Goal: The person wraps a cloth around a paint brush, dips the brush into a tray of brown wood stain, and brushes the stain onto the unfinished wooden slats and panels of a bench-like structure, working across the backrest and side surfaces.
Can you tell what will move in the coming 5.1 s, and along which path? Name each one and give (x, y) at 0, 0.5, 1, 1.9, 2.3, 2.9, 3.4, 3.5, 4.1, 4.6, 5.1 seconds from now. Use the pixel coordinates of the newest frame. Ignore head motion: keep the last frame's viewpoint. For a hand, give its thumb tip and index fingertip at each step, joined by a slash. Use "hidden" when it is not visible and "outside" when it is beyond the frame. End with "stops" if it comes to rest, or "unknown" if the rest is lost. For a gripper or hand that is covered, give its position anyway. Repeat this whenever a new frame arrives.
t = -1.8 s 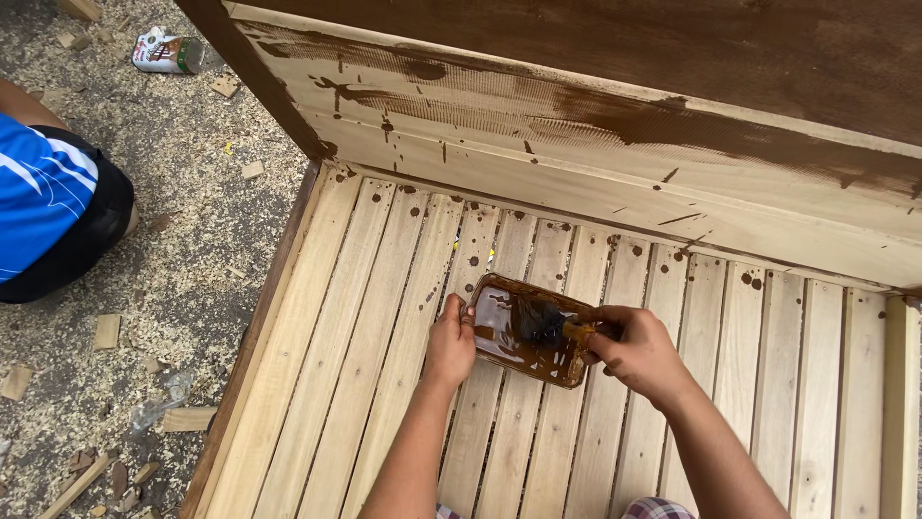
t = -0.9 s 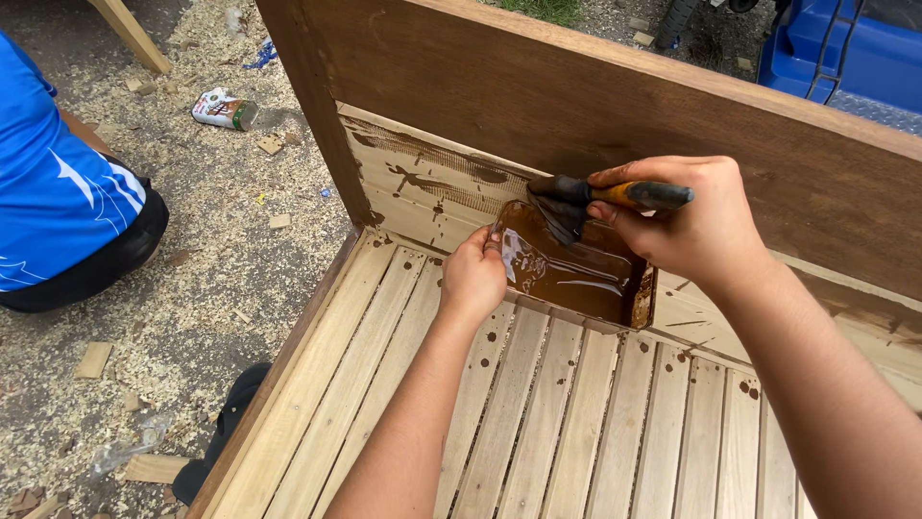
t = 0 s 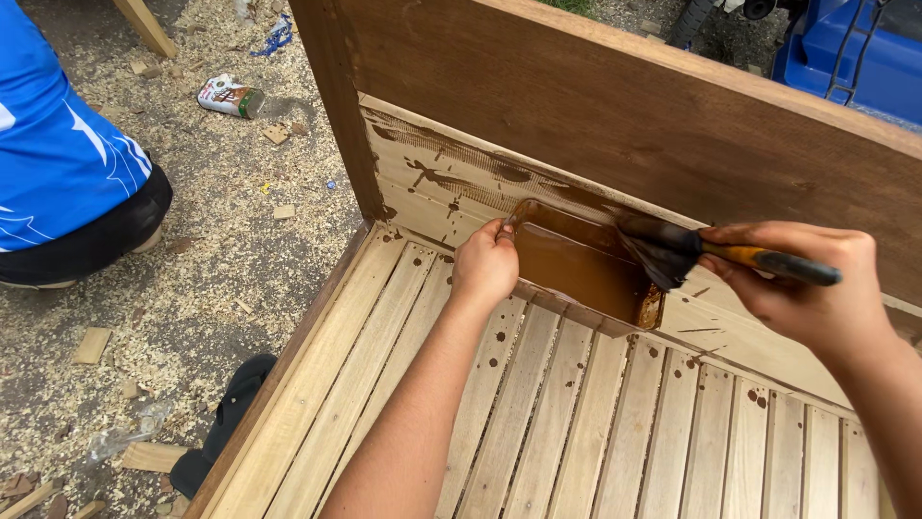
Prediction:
rectangular plastic tray of brown stain: (583, 270) (592, 282) (572, 294) (570, 298) (549, 298) (544, 297) (556, 316) (560, 329) (578, 431) stops
paint brush with orange and black handle: (703, 247) (716, 245) (601, 229) (717, 279) (613, 265) (603, 281) (702, 336) (702, 358) (652, 459) (647, 479) (626, 479)
dark stain-soaked cloth: (658, 249) (661, 244) (563, 227) (667, 270) (579, 258) (572, 273) (650, 314) (648, 334) (615, 431) (622, 447) (610, 446)
left hand: (505, 228)/(507, 225) (514, 240)/(518, 236) (505, 257)/(510, 251) (504, 270)/(510, 264) (487, 266)/(492, 259) (485, 266)/(491, 260) (493, 291)/(499, 280) (494, 311)/(502, 298) (527, 403)/(522, 378) (620, 464)/(601, 487) (606, 467)/(598, 479)
right hand: (700, 257)/(713, 235) (715, 258)/(727, 241) (606, 239)/(616, 222) (710, 288)/(723, 279) (619, 279)/(626, 268) (604, 288)/(609, 283) (708, 342)/(717, 331) (714, 358)/(715, 351) (662, 458)/(659, 457) (676, 497)/(658, 479) outside/(651, 512)

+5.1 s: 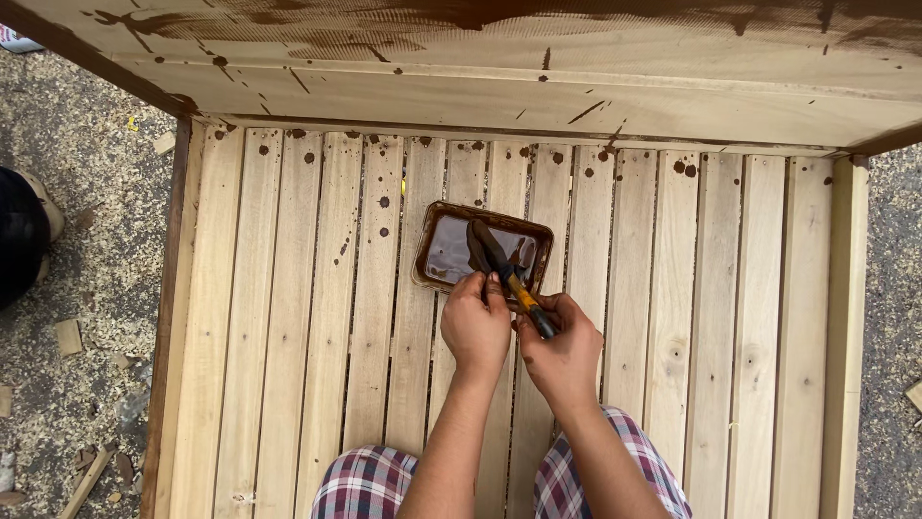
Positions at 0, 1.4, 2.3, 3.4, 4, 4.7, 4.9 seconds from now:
paint brush with orange and black handle: (511, 281) (514, 281) (458, 253) (464, 245) (473, 232) (450, 244) (446, 258)
dark stain-soaked cloth: (490, 255) (507, 251) (461, 225) (473, 202) (480, 207) (454, 210) (453, 222)
left hand: (491, 277)/(490, 290) (491, 244)/(495, 257) (466, 280)/(473, 279) (467, 274)/(449, 242) (452, 217)/(456, 258) (429, 230)/(460, 266) (431, 242)/(451, 299)
right hand: (524, 316)/(538, 303) (520, 293)/(502, 316) (468, 260)/(464, 232) (466, 237)/(473, 258) (469, 236)/(464, 262) (498, 206)/(490, 215) (488, 193)/(489, 204)

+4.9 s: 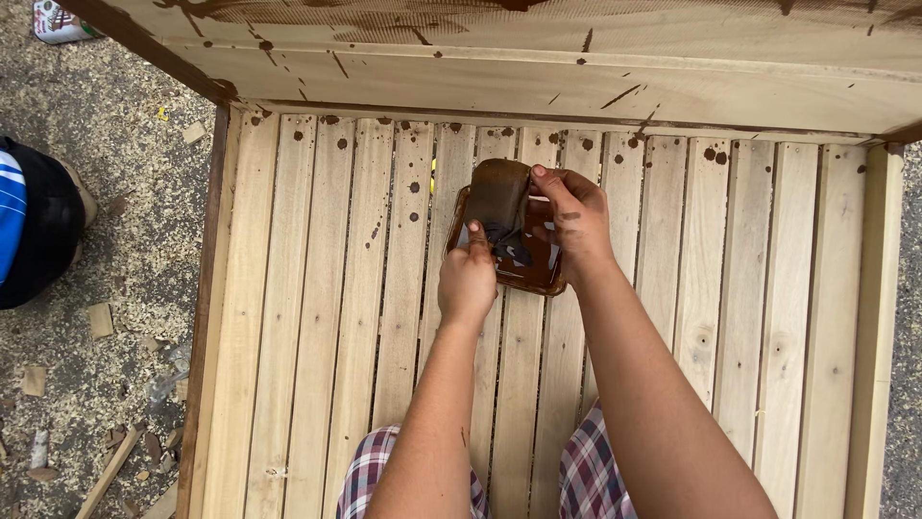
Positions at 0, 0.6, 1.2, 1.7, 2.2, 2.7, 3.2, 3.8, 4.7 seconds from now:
paint brush with orange and black handle: (490, 238) (492, 244) (493, 238) (502, 243) (500, 206) (496, 225) (477, 265) (484, 240) (488, 250)
dark stain-soaked cloth: (498, 202) (501, 213) (505, 206) (528, 218) (516, 170) (536, 151) (527, 216) (503, 195) (534, 181)
left hand: (475, 222)/(494, 279) (484, 232)/(495, 270) (494, 251)/(491, 254) (492, 253)/(499, 261) (493, 224)/(490, 232) (483, 205)/(509, 233) (476, 267)/(488, 261) (473, 243)/(491, 236) (466, 225)/(495, 269)
right hand: (536, 172)/(533, 184) (512, 198)/(523, 174) (497, 222)/(490, 241) (502, 241)/(508, 261) (491, 204)/(516, 238) (612, 89)/(637, 138) (594, 181)/(604, 168) (489, 230)/(489, 249) (631, 146)/(634, 170)

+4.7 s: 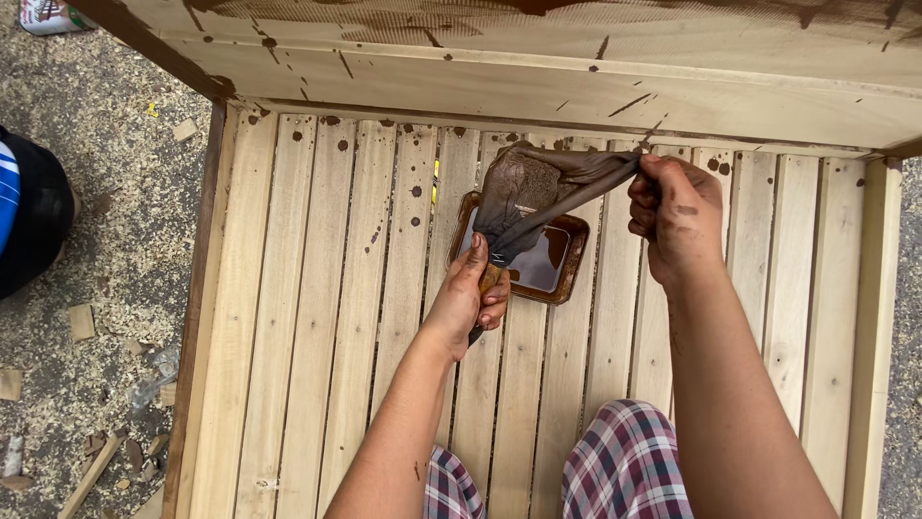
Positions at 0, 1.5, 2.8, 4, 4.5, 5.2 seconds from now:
paint brush with orange and black handle: (498, 257) (503, 260) (503, 270) (462, 213) (530, 206) (738, 102)
dark stain-soaked cloth: (547, 187) (532, 208) (539, 205) (501, 229) (564, 195) (758, 108)
left hand: (477, 231)/(504, 276) (480, 239)/(509, 277) (488, 252)/(507, 245) (439, 199)/(462, 211) (507, 189)/(513, 182) (528, 191)/(532, 178)
right hand: (647, 155)/(649, 179) (580, 175)/(577, 170) (577, 152)/(570, 156) (534, 226)/(530, 238) (536, 214)/(560, 175) (742, 144)/(783, 109)

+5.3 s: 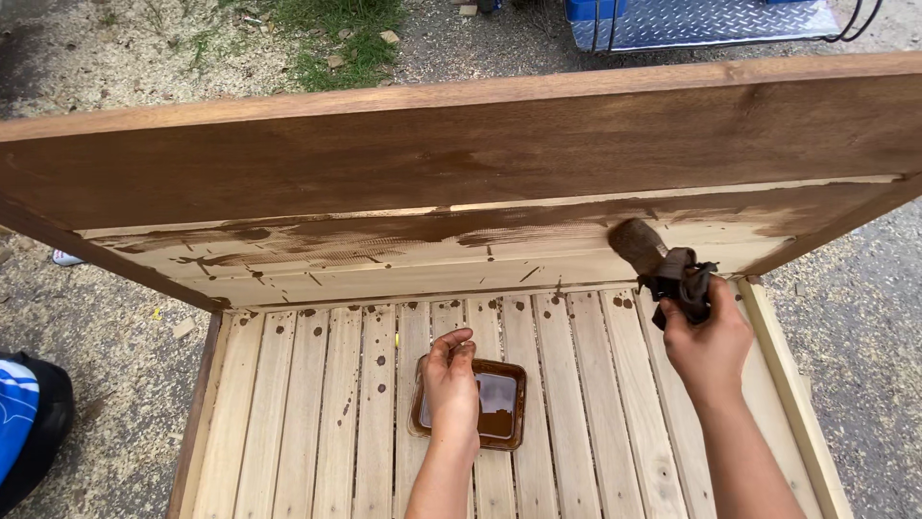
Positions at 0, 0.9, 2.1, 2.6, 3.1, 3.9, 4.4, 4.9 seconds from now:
paint brush with orange and black handle: (667, 275) (709, 287) (836, 290) (510, 315) (451, 365) (458, 376) (443, 385) (427, 388)
dark stain-soaked cloth: (683, 283) (724, 297) (842, 298) (526, 315) (461, 362) (469, 372) (461, 376) (437, 384)
left hand: (467, 347)/(471, 336) (452, 352)/(453, 340) (523, 352)/(525, 338) (470, 368)/(463, 354) (430, 388)/(424, 383) (429, 382)/(424, 388) (417, 376)/(415, 379) (415, 384)/(406, 394)
right hand: (668, 304)/(696, 283) (701, 308)/(723, 291) (814, 300)/(839, 291) (512, 335)/(519, 315) (456, 389)/(463, 360) (467, 389)/(472, 370) (459, 390)/(459, 367) (425, 407)/(453, 407)

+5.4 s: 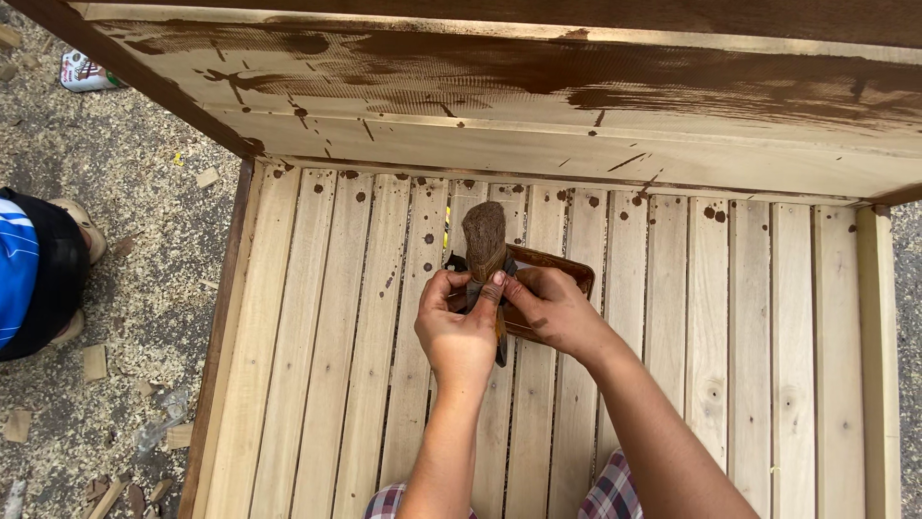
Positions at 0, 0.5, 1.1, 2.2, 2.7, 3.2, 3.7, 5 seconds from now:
paint brush with orange and black handle: (490, 280) (496, 296) (493, 290) (582, 273) (583, 288) (582, 281) (561, 241) (650, 182)
dark stain-soaked cloth: (501, 274) (514, 282) (496, 274) (536, 217) (537, 216) (518, 216) (587, 224) (651, 189)
left hand: (497, 276)/(478, 288) (460, 266)/(467, 276) (455, 271)/(459, 279) (512, 237)/(500, 214) (450, 258)/(473, 220) (449, 258)/(452, 242) (505, 238)/(527, 218) (548, 251)/(537, 233)
right hand: (494, 275)/(503, 296) (512, 288)/(509, 308) (513, 339)/(527, 324) (613, 308)/(620, 302) (603, 317)/(605, 300) (607, 320)/(612, 305) (586, 285)/(584, 273) (664, 220)/(675, 195)

